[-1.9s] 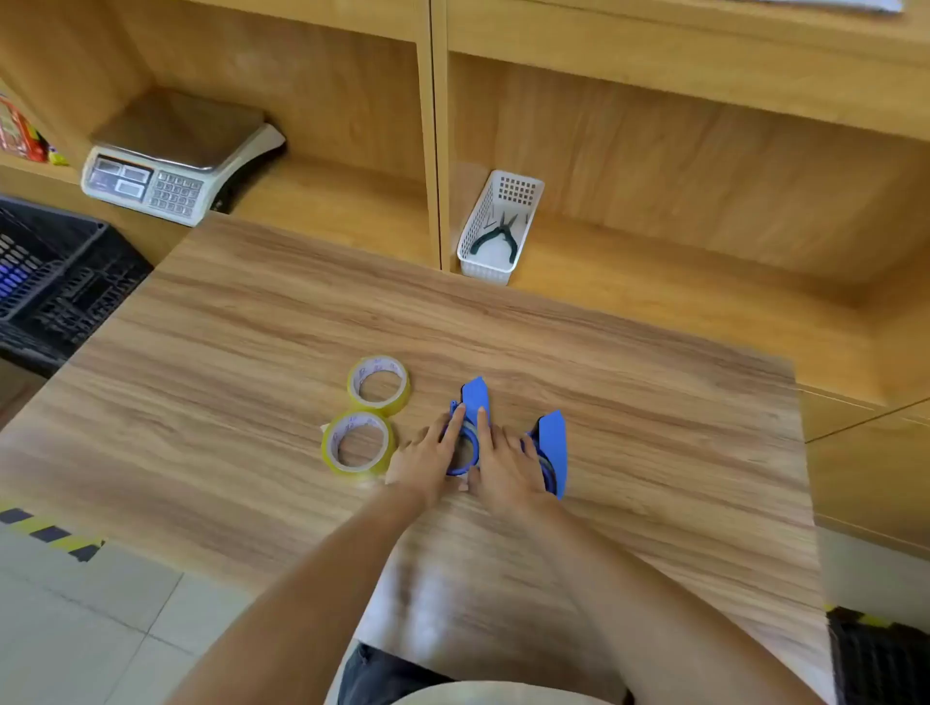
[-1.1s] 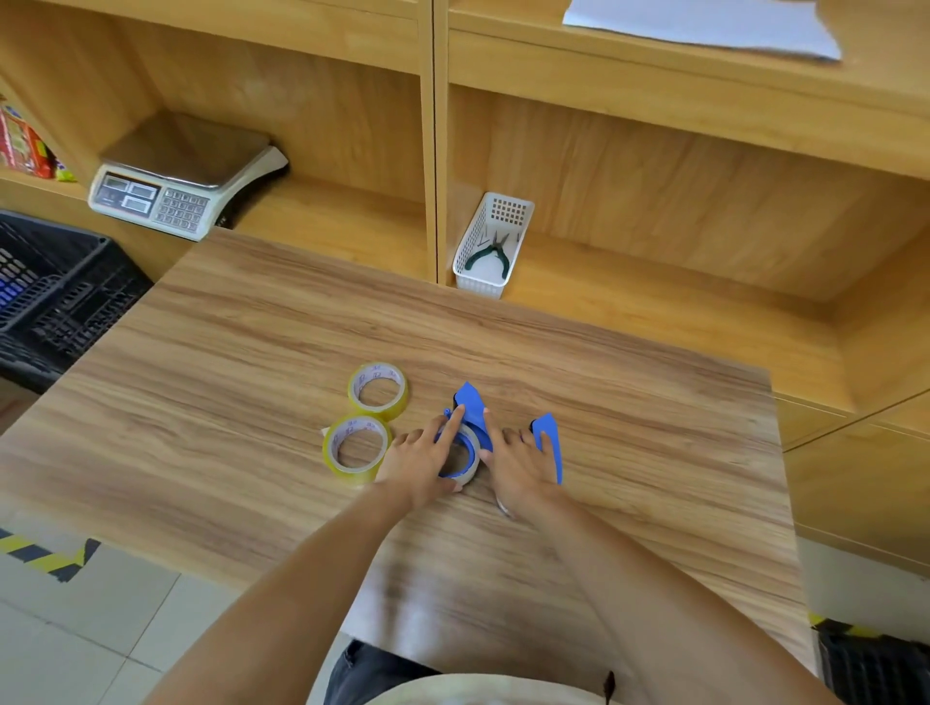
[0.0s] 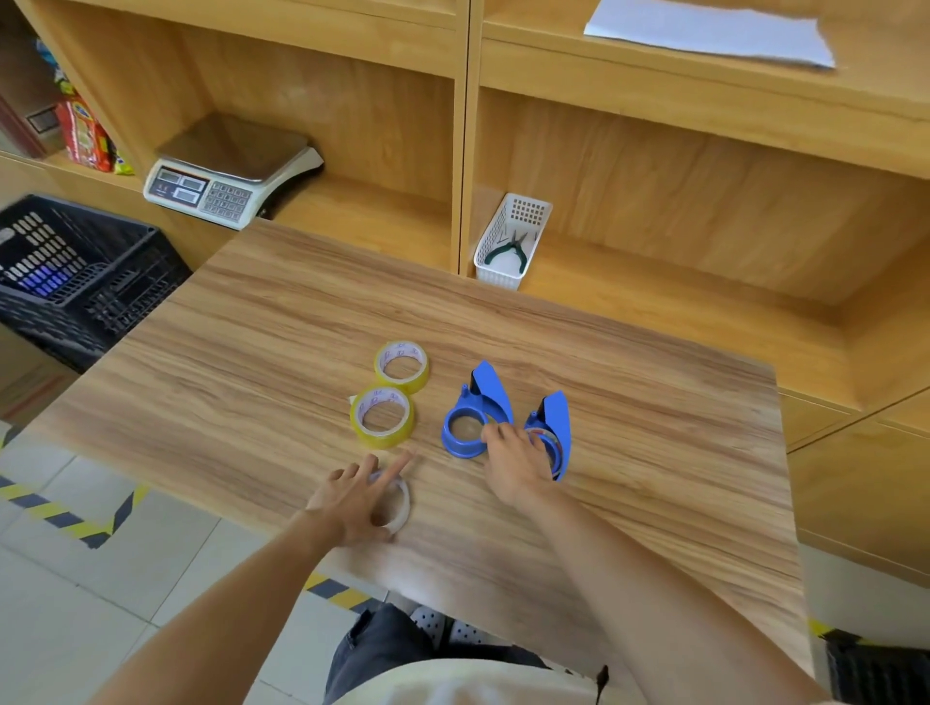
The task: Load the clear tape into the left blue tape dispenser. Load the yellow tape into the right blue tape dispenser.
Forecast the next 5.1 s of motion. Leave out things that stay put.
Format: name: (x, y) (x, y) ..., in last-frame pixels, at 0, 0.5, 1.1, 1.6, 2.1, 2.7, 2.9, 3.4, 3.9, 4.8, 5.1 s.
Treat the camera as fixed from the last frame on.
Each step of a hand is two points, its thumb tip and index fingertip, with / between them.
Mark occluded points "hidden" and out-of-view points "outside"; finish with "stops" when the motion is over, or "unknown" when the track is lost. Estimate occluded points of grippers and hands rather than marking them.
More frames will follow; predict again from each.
yellowish clear tape roll: (382, 416) (382, 416) (382, 416) (382, 416) (382, 416) (382, 416) (382, 416) (382, 416) (386, 414) (466, 419) (467, 422)
empty tape core with red print: (536, 454) (537, 456) (537, 459) (540, 453) (544, 441) (425, 466) (388, 490) (380, 487) stops
left hand: (393, 528)/(409, 444) (431, 472)/(443, 418) (542, 476)/(543, 405) (552, 478)/(560, 404) (563, 469)/(566, 399) (436, 498)/(424, 444) (403, 519)/(394, 458) (395, 453)/(396, 421) (355, 448)/(384, 435) (426, 455)/(445, 439) (427, 461)/(449, 441)
right hand: (494, 462)/(488, 431) (518, 447)/(508, 404) (558, 464)/(570, 416) (597, 471)/(589, 410) (604, 466)/(592, 404) (532, 447)/(520, 436) (517, 442)/(501, 429) (497, 415)/(488, 390) (505, 437)/(503, 389) (508, 420)/(521, 398) (519, 438)/(522, 398)

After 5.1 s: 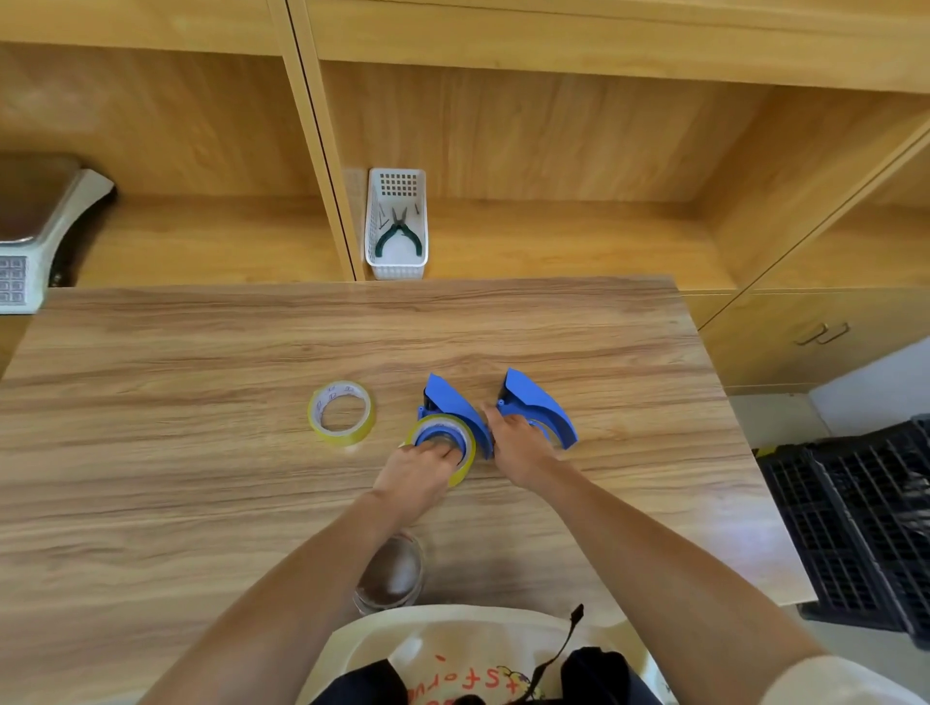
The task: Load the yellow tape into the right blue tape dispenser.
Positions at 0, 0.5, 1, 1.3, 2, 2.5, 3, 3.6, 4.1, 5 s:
yellow tape roll: (341, 411) (341, 411) (339, 407) (342, 412) (452, 391) (524, 435) (525, 442) (520, 444) (526, 449) (526, 449)
left hand: (420, 508)/(435, 478) (417, 507)/(437, 479) (370, 432)/(368, 408) (334, 438)/(356, 409) (459, 434)/(457, 421) (524, 493)/(528, 462) (522, 480)/(533, 456) (529, 477)/(532, 445) (422, 429)/(420, 414) (384, 412)/(412, 440)
right hand: (502, 444)/(488, 401) (490, 450)/(470, 410) (510, 436)/(487, 433) (508, 431)/(493, 430) (547, 425)/(532, 399) (582, 437)/(562, 401) (562, 421)/(555, 392) (561, 421)/(551, 391) (472, 433)/(464, 388) (448, 437)/(466, 382)

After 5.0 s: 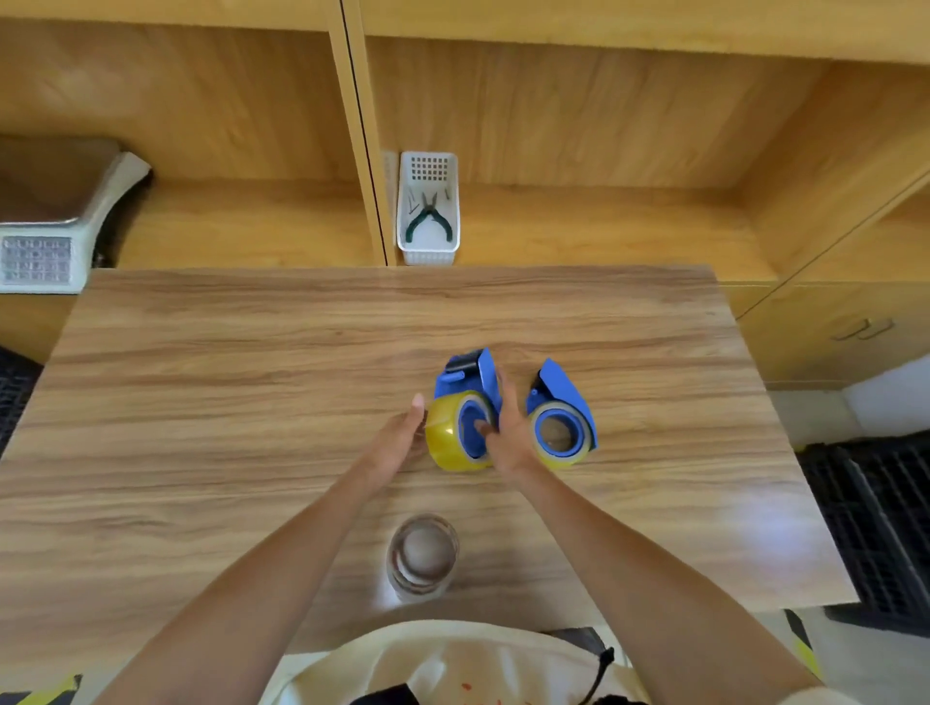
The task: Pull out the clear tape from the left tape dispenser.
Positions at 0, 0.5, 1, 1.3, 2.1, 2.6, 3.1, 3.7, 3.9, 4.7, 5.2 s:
blue tape dispenser: (471, 400) (527, 382) (547, 386) (558, 385) (556, 387) (542, 395) (554, 400) (555, 404) (555, 407) (572, 419) (584, 418)
yellowish clear tape roll: (459, 432) (517, 404) (540, 417) (551, 417) (554, 423) (545, 434) (556, 439) (558, 444) (557, 446) (566, 458) (568, 458)
left hand: (421, 397)/(448, 426) (543, 431)/(532, 394) (577, 446)/(576, 416) (591, 437)/(583, 431) (580, 398)/(581, 402) (570, 398)/(557, 416) (585, 407)/(575, 419) (578, 430)/(579, 428) (590, 454)/(572, 434) (595, 485)/(580, 443) (594, 422)/(594, 433)
right hand: (483, 424)/(501, 369) (520, 415)/(536, 390) (561, 396)/(563, 380) (580, 394)/(578, 380) (575, 368)/(577, 343) (550, 385)/(554, 386) (557, 386)/(561, 390) (568, 377)/(572, 384) (572, 370)/(568, 372) (604, 344)/(599, 353) (611, 334)/(610, 340)

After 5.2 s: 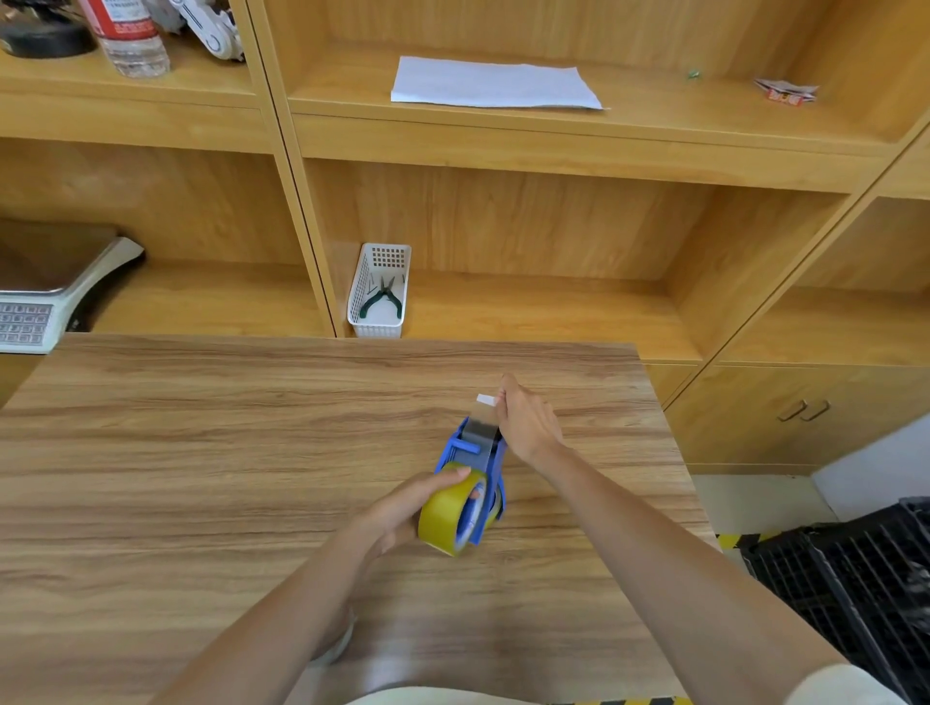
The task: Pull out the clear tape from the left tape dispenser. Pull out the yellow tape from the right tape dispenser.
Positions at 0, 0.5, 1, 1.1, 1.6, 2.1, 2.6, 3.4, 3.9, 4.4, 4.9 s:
blue tape dispenser: (471, 472) (464, 475) (452, 455) (453, 451) (421, 430) (396, 439) (375, 459) stops
blue tape dispenser: (496, 488) (496, 488) (496, 488) (496, 488) (496, 488) (496, 488) (496, 488) (496, 488) (496, 488) (467, 475) (474, 467)
yellowish clear tape roll: (452, 510) (450, 514) (437, 492) (437, 490) (413, 464) (389, 473) (365, 488) stops
yellow tape roll: (491, 507) (491, 507) (491, 507) (491, 507) (491, 507) (491, 507) (491, 507) (491, 507) (491, 507) (467, 502) (472, 495)
left hand: (474, 474)/(482, 487) (463, 518)/(471, 496) (450, 454)/(457, 466) (447, 450)/(455, 463) (409, 427)/(425, 438) (366, 417)/(384, 456) (357, 459)/(344, 470) (353, 451)/(334, 459) (399, 462)/(402, 432) (456, 479)/(435, 480) (459, 477)/(441, 483)
right hand: (502, 396)/(503, 401) (503, 408)/(502, 415) (479, 422)/(471, 421) (472, 422)/(466, 424) (426, 425)/(425, 410) (405, 454)/(412, 418) (388, 464)/(400, 430) (388, 434)/(403, 432) (434, 439)/(438, 443) (483, 480)/(489, 439) (497, 485)/(504, 458)

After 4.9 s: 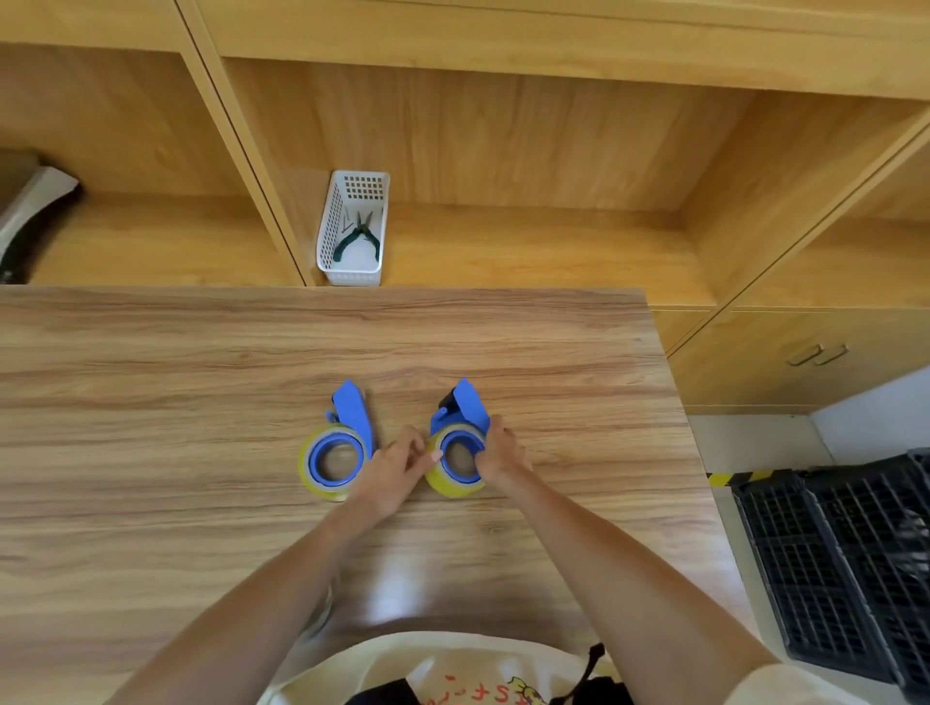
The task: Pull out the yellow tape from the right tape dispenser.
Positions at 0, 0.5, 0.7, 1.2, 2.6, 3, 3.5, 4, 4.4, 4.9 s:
blue tape dispenser: (461, 429) (439, 398) (426, 393) (413, 406) (434, 429) (432, 433) (443, 420) (443, 410) (443, 417) (452, 429)
yellow tape roll: (458, 461) (430, 431) (417, 428) (411, 440) (432, 463) (430, 468) (440, 455) (442, 440) (435, 447) (449, 463)
left hand: (439, 451)/(420, 457) (437, 428)/(444, 422) (429, 426)/(443, 414) (424, 437)/(431, 434) (443, 421)/(432, 430) (444, 429)/(435, 441) (450, 416)/(439, 432) (454, 444)/(451, 436) (445, 405)/(444, 428) (460, 468)/(463, 458)
right hand: (483, 455)/(492, 423) (434, 440)/(441, 407) (433, 420)/(433, 400) (408, 408)/(418, 400) (453, 416)/(450, 422) (440, 420)/(443, 426) (458, 402)/(455, 408) (459, 386)/(447, 395) (453, 394)/(455, 403) (486, 374)/(478, 382)

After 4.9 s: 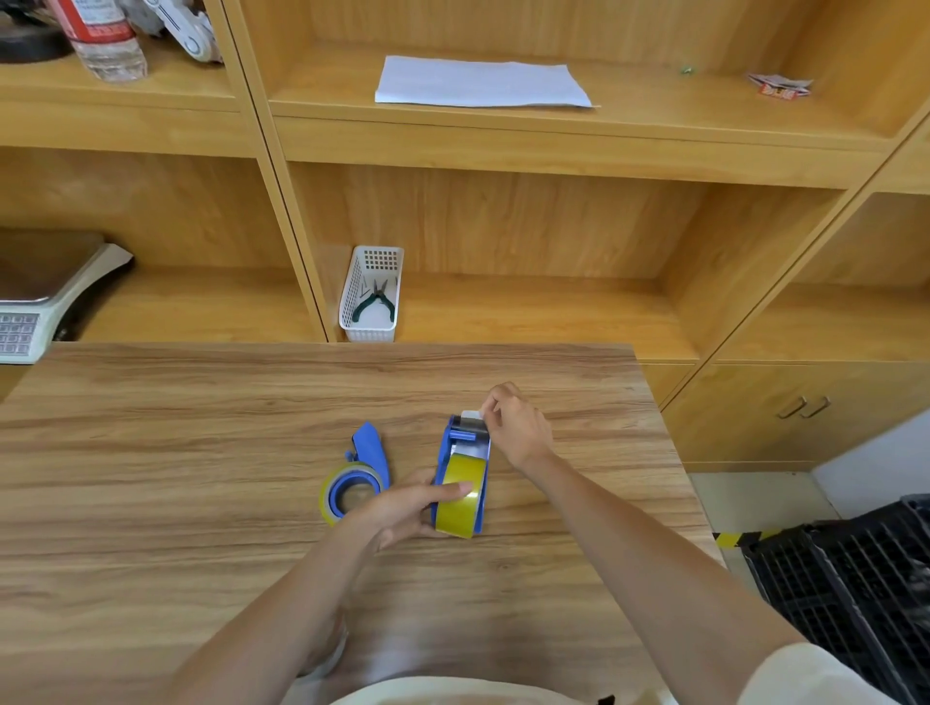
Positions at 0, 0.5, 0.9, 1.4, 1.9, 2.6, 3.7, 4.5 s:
left hand: (473, 490)/(475, 486) (469, 459)/(473, 471) (475, 512)/(482, 499) (465, 477)/(472, 491) (469, 492)/(476, 489) (450, 468)/(461, 476) (453, 474)/(436, 452) (435, 500)/(415, 483)
right hand: (494, 410)/(488, 417) (494, 399)/(490, 408) (503, 392)/(497, 401) (494, 396)/(492, 403) (500, 402)/(499, 414) (480, 434)/(467, 439) (459, 443)/(478, 434) (441, 463)/(464, 435)

